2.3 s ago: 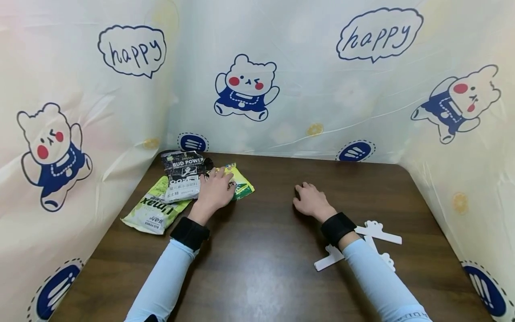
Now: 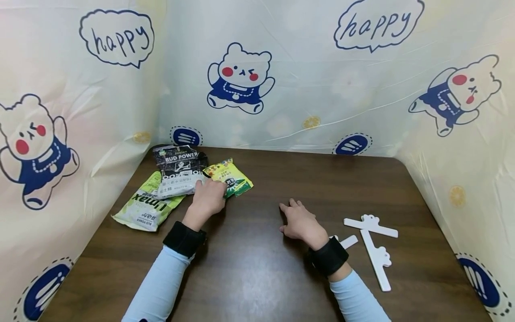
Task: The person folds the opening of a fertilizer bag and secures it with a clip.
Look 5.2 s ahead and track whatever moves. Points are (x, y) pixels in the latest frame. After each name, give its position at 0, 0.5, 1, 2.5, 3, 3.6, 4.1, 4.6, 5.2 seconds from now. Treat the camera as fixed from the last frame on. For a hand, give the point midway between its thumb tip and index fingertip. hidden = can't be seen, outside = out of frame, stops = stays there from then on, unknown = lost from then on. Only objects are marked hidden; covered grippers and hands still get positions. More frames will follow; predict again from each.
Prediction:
small yellow and green fertilizer bag: (229, 178) (230, 177) (241, 181) (257, 205) (255, 210) (261, 216) (264, 218) (264, 218) (266, 227)
left hand: (214, 199) (217, 192) (233, 193) (238, 202) (233, 203) (245, 202) (243, 201) (248, 205) (249, 214)

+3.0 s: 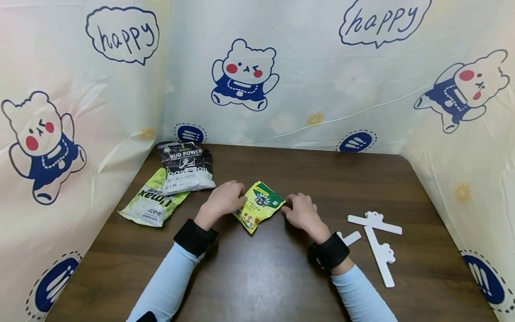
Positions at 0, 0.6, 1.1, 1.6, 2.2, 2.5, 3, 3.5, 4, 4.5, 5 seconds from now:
small yellow and green fertilizer bag: (260, 207) (265, 213) (268, 214) (268, 214) (270, 223) (272, 228) (272, 228) (274, 223) (272, 212) (271, 207) (271, 206)
left hand: (237, 199) (250, 199) (247, 198) (252, 202) (253, 211) (253, 216) (254, 219) (258, 213) (259, 205) stops
right hand: (276, 207) (276, 210) (279, 211) (278, 210) (274, 206) (271, 206) (271, 205) (274, 196) (278, 191) stops

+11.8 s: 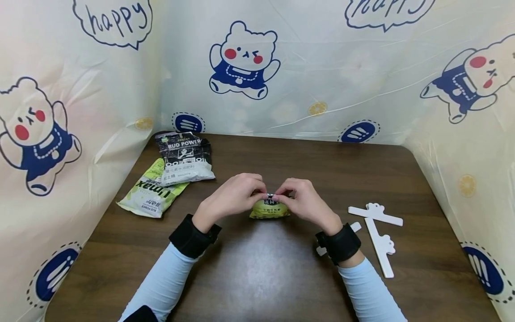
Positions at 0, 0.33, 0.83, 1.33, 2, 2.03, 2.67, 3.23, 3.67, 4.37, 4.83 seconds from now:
white plastic bag clip: (323, 250) (323, 250) (323, 250) (323, 250) (323, 250) (323, 250) (323, 250) (323, 250) (323, 250) (323, 250) (336, 234)
right hand: (266, 199) (270, 201) (274, 201) (277, 200) unknown

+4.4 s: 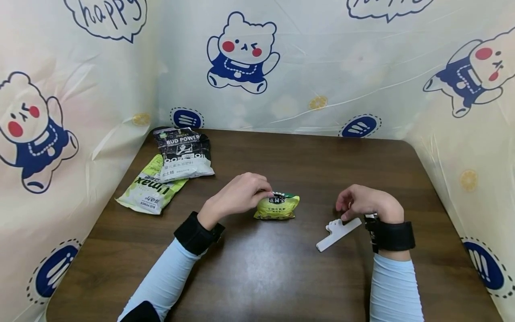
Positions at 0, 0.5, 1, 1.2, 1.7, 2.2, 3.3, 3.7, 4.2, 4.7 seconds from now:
white plastic bag clip: (338, 233) (337, 235) (331, 227) (323, 216) (318, 202) (310, 188) (300, 193) (296, 195) (293, 196) (291, 196)
right hand: (332, 216) (329, 225) (324, 220) (321, 212) (311, 198) (307, 188) (299, 190) (295, 193) (292, 195) (291, 195)

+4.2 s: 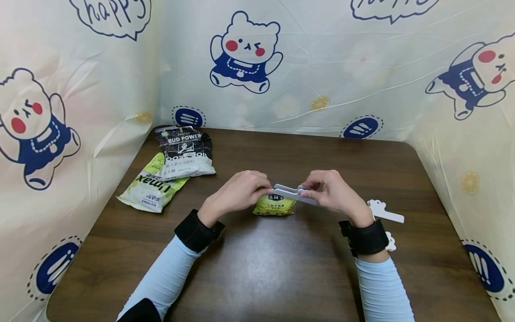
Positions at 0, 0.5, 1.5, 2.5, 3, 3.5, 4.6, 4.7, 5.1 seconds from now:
white plastic bag clip: (300, 195) (299, 195) (299, 194) (295, 194) (293, 195) (293, 196) (286, 196) stops
left hand: (264, 194) (264, 195) (259, 193) (257, 192) (259, 194) (251, 191) stops
right hand: (294, 195) (293, 195) (293, 197) (289, 195) (286, 195) (287, 196) (282, 196) stops

